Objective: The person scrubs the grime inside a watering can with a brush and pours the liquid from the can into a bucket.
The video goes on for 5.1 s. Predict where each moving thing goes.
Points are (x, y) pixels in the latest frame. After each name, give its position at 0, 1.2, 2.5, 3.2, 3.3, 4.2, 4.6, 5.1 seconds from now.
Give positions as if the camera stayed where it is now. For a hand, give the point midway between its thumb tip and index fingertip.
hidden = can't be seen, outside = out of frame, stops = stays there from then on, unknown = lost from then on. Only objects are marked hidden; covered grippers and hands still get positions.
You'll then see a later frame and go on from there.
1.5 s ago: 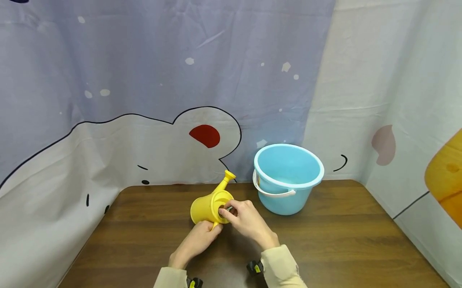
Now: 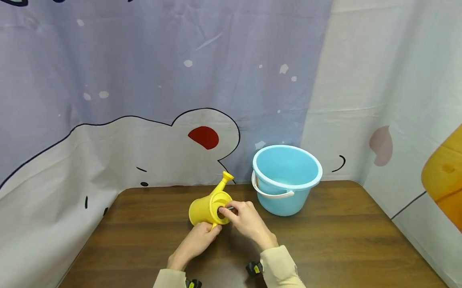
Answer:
right hand: (221, 209) (220, 206) (224, 213) (229, 209) (228, 210) (228, 211) (233, 208) (227, 211)

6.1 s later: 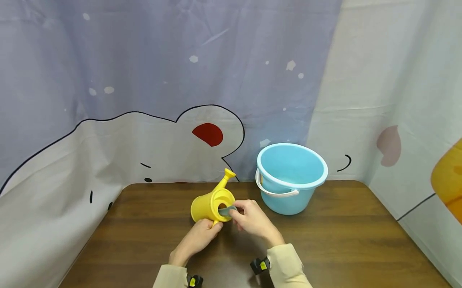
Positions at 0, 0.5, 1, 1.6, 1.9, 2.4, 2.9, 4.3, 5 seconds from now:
right hand: (230, 213) (240, 211) (235, 211) (236, 212) (241, 211) (237, 211) (232, 212) (234, 210) (231, 215)

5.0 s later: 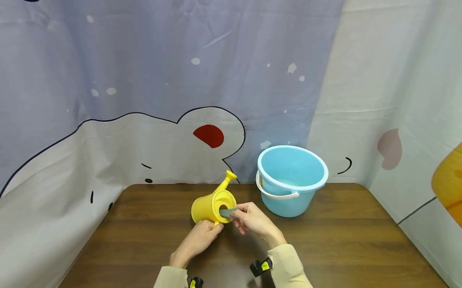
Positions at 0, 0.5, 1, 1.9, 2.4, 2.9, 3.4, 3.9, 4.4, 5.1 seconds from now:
right hand: (232, 216) (236, 217) (243, 216) (243, 214) (234, 215) (229, 215) (238, 215) (237, 207) (232, 211) (227, 212)

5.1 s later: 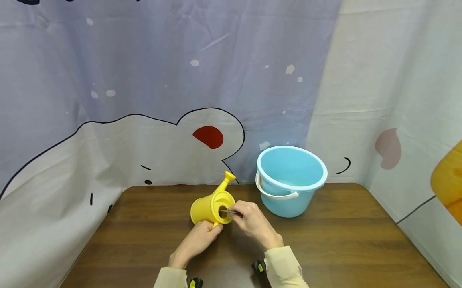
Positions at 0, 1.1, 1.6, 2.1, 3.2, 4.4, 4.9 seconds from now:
right hand: (227, 213) (230, 214) (228, 216) (229, 214) (232, 214) (231, 212) (237, 210)

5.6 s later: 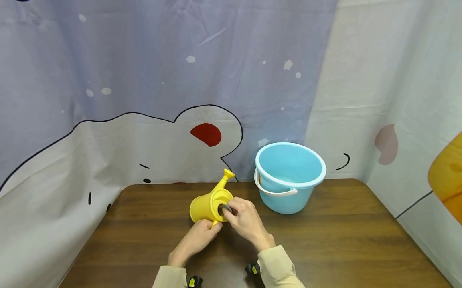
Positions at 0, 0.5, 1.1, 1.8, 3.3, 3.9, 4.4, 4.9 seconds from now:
right hand: (228, 211) (231, 210) (230, 209) (235, 206) (229, 201) (227, 212) (230, 210) (231, 204)

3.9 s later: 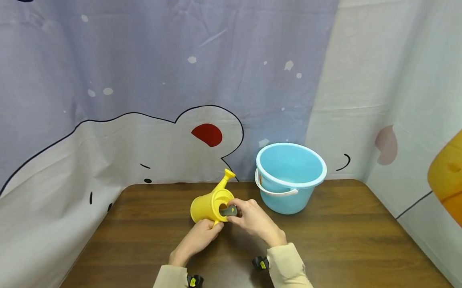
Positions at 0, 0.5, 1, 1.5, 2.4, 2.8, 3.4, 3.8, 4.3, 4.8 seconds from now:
right hand: (227, 212) (231, 210) (232, 204) (229, 205) (225, 206) (230, 203) (226, 205) (229, 203) (234, 200) (227, 203)

